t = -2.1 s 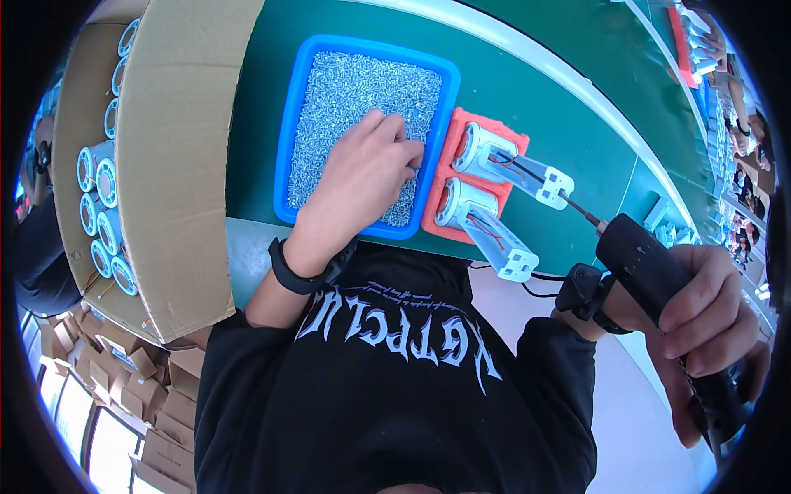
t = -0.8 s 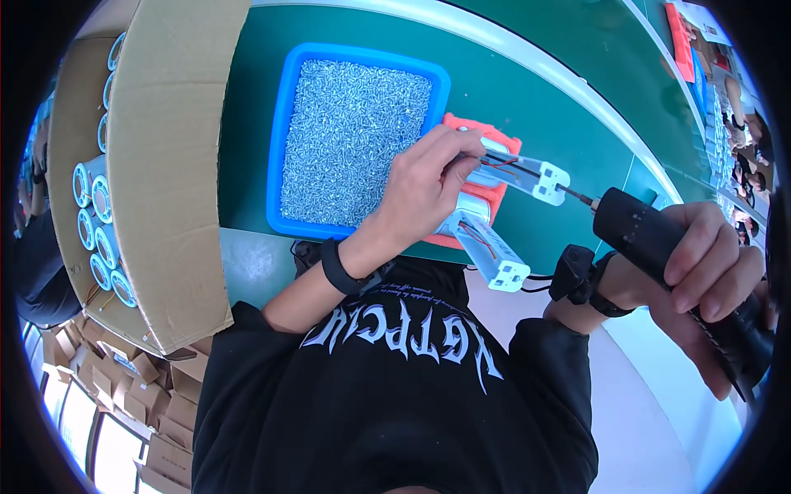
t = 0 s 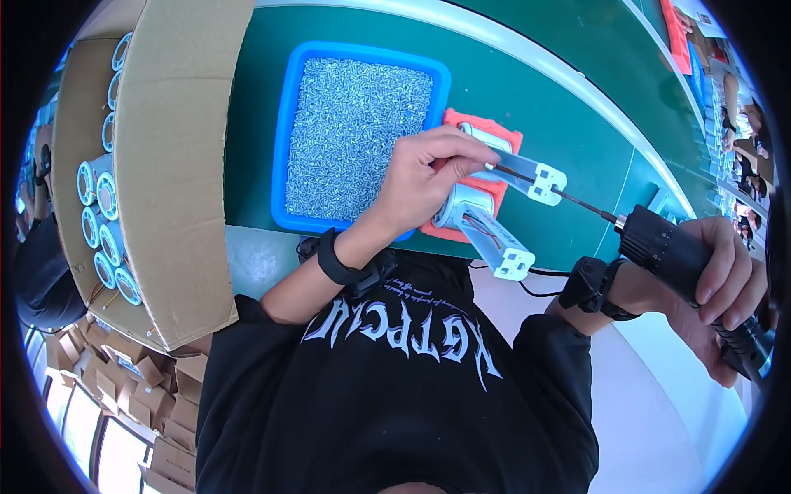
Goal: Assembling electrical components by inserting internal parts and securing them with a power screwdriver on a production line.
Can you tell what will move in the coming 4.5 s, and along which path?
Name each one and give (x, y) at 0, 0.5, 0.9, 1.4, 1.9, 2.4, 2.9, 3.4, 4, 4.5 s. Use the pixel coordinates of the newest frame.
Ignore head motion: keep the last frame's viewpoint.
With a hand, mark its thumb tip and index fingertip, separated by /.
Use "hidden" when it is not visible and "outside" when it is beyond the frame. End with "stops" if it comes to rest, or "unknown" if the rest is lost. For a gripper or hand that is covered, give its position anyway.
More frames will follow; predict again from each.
black electric screwdriver: (686, 269) (666, 287) (658, 289) (652, 283) (581, 198) (527, 152) (567, 155) (581, 225) (689, 252) (713, 218)
light blue housing with attached handle: (509, 167) (506, 174) (507, 174) (504, 175) (504, 160) (500, 124) hidden outside outside hidden
light blue housing with attached handle: (484, 230) (484, 230) (484, 230) (484, 230) (484, 230) (481, 176) outside outside outside hidden
left hand: (478, 170)/(491, 158) (477, 179)/(494, 146) (478, 184)/(495, 149) (477, 180)/(492, 149) (453, 195)/(468, 146) (484, 199)/(489, 146) unknown
right hand: (723, 393)/(754, 330) (693, 416)/(719, 356) (678, 419)/(705, 360) (684, 368)/(695, 354) unknown

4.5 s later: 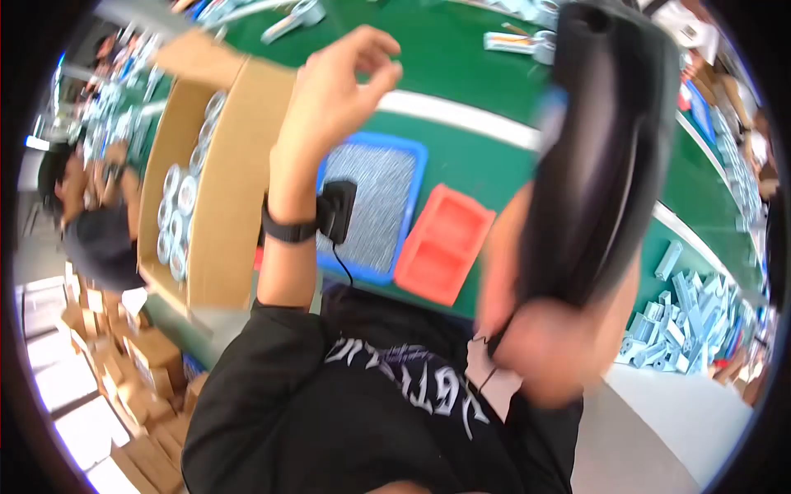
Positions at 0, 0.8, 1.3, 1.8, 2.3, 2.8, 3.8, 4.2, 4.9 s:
black electric screwdriver: (593, 173) (333, 365) (333, 365) (333, 365) (333, 365) (333, 365) (333, 365) hidden hidden
light blue cylindrical housing with wires: hidden (189, 172) (117, 181) (119, 191) (143, 191) (139, 146) (163, 157) (160, 175) (128, 172)
light blue cylindrical housing with wires: hidden hidden (199, 176) (186, 154) (166, 148) (208, 106) (172, 141) (211, 152) (216, 161)
left hand: (404, 70)/(399, 54) (183, 178)/(190, 154) (121, 192)/(105, 157) (137, 201)/(118, 178) (153, 186)/(134, 157) (152, 160)/(138, 135) (172, 162)/(158, 141) (168, 179)/(154, 156) (135, 167)/(111, 161)
right hand: (557, 213)/(580, 141) (573, 195)/(591, 161) (224, 176)/(205, 166) (215, 151)/(205, 122) (200, 149)/(192, 90) (234, 107)/(229, 52) (201, 140)/(192, 89) (233, 154)/(224, 124) (239, 168)/(231, 136)

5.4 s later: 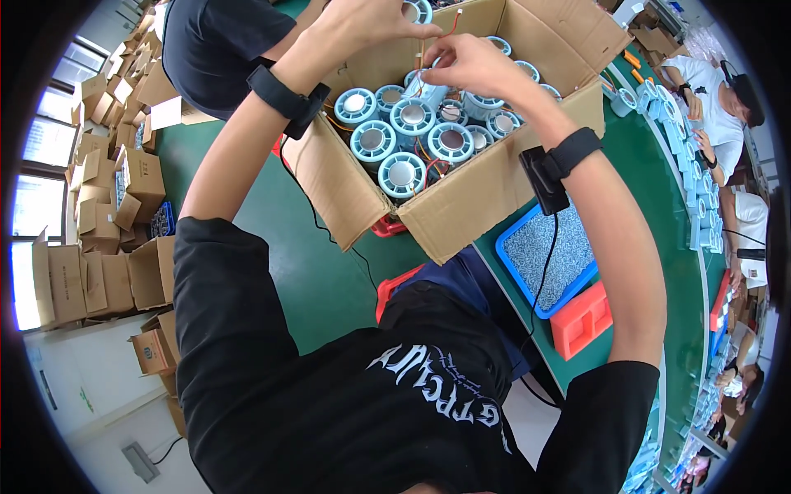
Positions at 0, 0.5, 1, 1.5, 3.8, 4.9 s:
black electric screwdriver: (625, 348) (625, 348) (625, 348) (625, 348) (625, 348) (644, 354)
light blue cylindrical housing with wires: (417, 12) (417, 7) (414, 9) (403, 19) (570, 320) (568, 316)
light blue cylindrical housing with wires: (482, 101) (482, 101) (482, 101) hidden (607, 299) (608, 293)
left hand: (438, 30)/outside (435, 23)/outside (437, 24)/outside (430, 30)/outside (559, 334)/(588, 311) (538, 280)/(555, 266)
right hand: (426, 80)/(432, 67) (419, 80)/(426, 81) (423, 69)/(431, 67) (429, 81)/(424, 72) (591, 315)/(613, 288) (630, 348)/(634, 344)

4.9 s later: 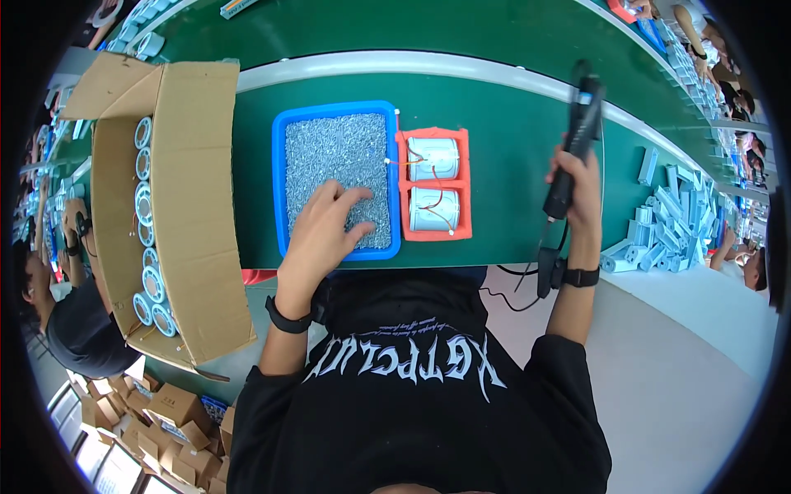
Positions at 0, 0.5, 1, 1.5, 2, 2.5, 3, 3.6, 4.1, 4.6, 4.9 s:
black electric screwdriver: (573, 148) (518, 144) stops
light blue plastic handle: (648, 165) (648, 165) (649, 165) (590, 134) (608, 189) (506, 233) (460, 209) (441, 213) (455, 218) stops
light blue plastic handle: hidden hidden hidden (614, 167) (597, 164) (597, 164) (597, 164) (597, 164) (597, 164) (590, 159) (621, 169)
left hand: (364, 222)/(364, 193) (429, 228)/(437, 192) (421, 228)/(429, 196) (429, 229)/(435, 203) (437, 221)/(446, 216) (451, 222)/(458, 210) (430, 230)/(428, 186) (431, 230)/(428, 187) (402, 221)/(403, 177) (438, 165)/(450, 152) (444, 165)/(449, 157)
right hand: (552, 154)/(559, 137) (508, 142)/(530, 126) (639, 169)/(655, 182) (583, 149)/(596, 158) (610, 204)/(616, 174) (518, 260)/(533, 189) (447, 221)/(453, 192) (450, 222)/(445, 193) (537, 183)/(543, 152) (591, 169)/(596, 151) (598, 159)/(608, 150)

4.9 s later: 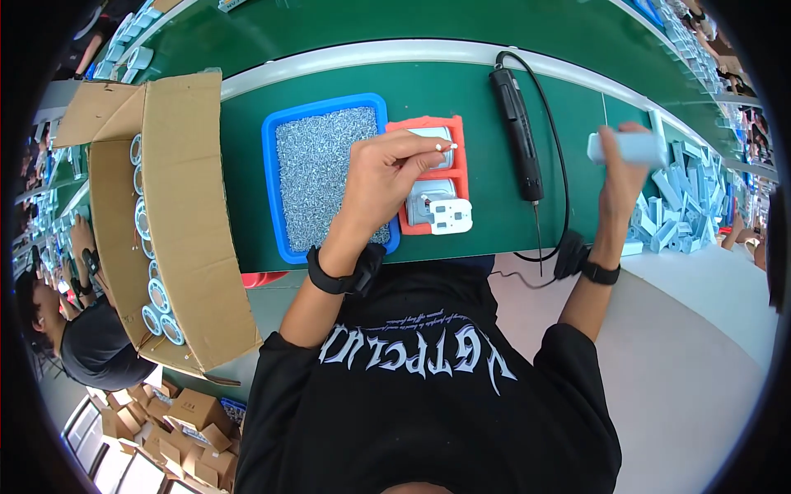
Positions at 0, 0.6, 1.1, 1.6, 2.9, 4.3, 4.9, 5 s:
black electric screwdriver: (517, 133) (517, 133) (517, 133) (517, 133) (517, 133) (723, 258) (678, 236) (673, 240)
light blue plastic handle: (624, 148) (492, 156) (477, 157) (436, 156) (444, 137) (443, 156) stops
left hand: (435, 156)/(440, 147) (436, 163)/(442, 148) (425, 167)/(425, 130) (421, 167)/(419, 129) (429, 162)/(423, 125) (414, 216)/(422, 205) (441, 217)/(447, 209) (443, 217)/(449, 211)
right hand: (600, 138)/(610, 129) (458, 186)/(480, 134) (447, 174)/(456, 137) (447, 165)/(438, 135) (445, 162)/(447, 133) unknown

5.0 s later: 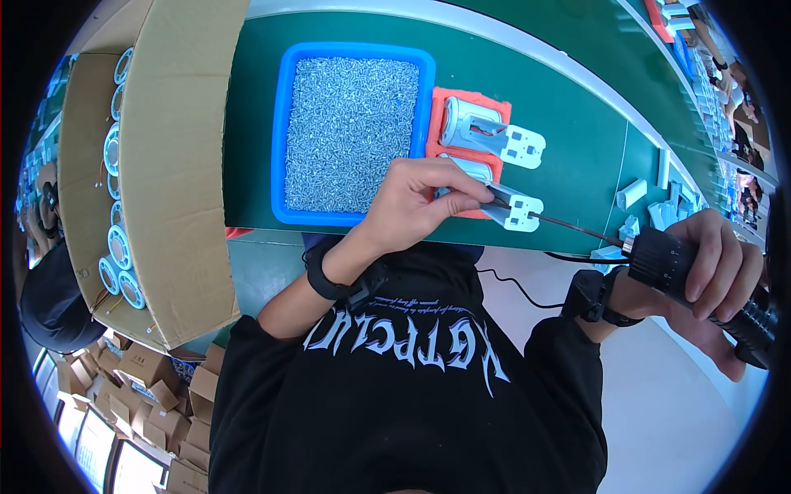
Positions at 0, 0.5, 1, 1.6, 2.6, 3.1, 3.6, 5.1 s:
black electric screwdriver: (695, 282) (688, 301) (643, 320) (639, 306) (686, 276) (647, 297) (641, 285) (685, 273)
left hand: (474, 202)/(483, 197) (479, 206)/(484, 199) (385, 185)/(389, 179) (456, 187)/(464, 178) (469, 204)/(478, 198) (386, 180)/(392, 170) (392, 169)/(395, 165) (459, 203)/(468, 196)
right hand: (728, 390)/(761, 309) (698, 419)/(758, 341) (676, 362)/(742, 366) (662, 399)/(738, 355) (725, 374)/(749, 308) (669, 416)/(735, 343) (660, 423)/(741, 330) (727, 363)/(743, 302)

